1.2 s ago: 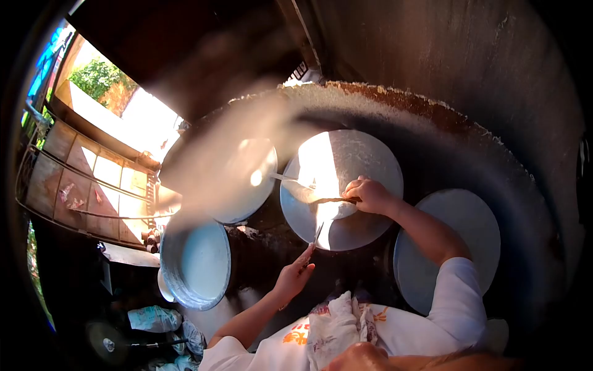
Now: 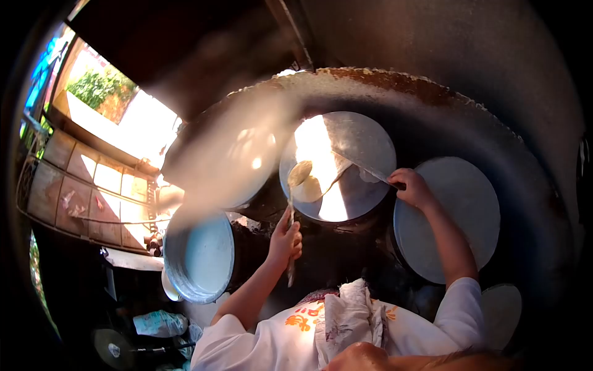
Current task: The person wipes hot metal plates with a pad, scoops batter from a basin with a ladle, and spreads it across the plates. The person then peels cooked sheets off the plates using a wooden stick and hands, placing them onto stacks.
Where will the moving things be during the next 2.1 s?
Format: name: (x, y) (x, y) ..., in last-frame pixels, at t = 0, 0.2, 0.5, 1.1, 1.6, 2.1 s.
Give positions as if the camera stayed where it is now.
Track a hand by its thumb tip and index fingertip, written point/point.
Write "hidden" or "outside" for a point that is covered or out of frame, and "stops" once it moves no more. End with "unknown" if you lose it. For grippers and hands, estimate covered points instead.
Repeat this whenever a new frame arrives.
metal ladle: (292, 211) (269, 200) (212, 213) (207, 228) (263, 207) (328, 191)
flat wooden stick: (369, 171) (359, 215) (274, 208) (298, 231) (321, 236) (379, 229)
thin cooked batter sheet: (334, 153) (337, 157) (337, 157) (341, 159) (352, 169) (342, 164)
left hand: (299, 224)/(292, 207) (269, 221)/(268, 198) (215, 226)/(214, 204) (210, 235)/(208, 212) (265, 223)/(267, 197) (319, 204)/(325, 186)
right hand: (399, 195)/(388, 186) (389, 236)/(382, 228) (276, 225)/(279, 219) (297, 253)/(303, 243) (337, 263)/(342, 254) (377, 256)/(382, 244)

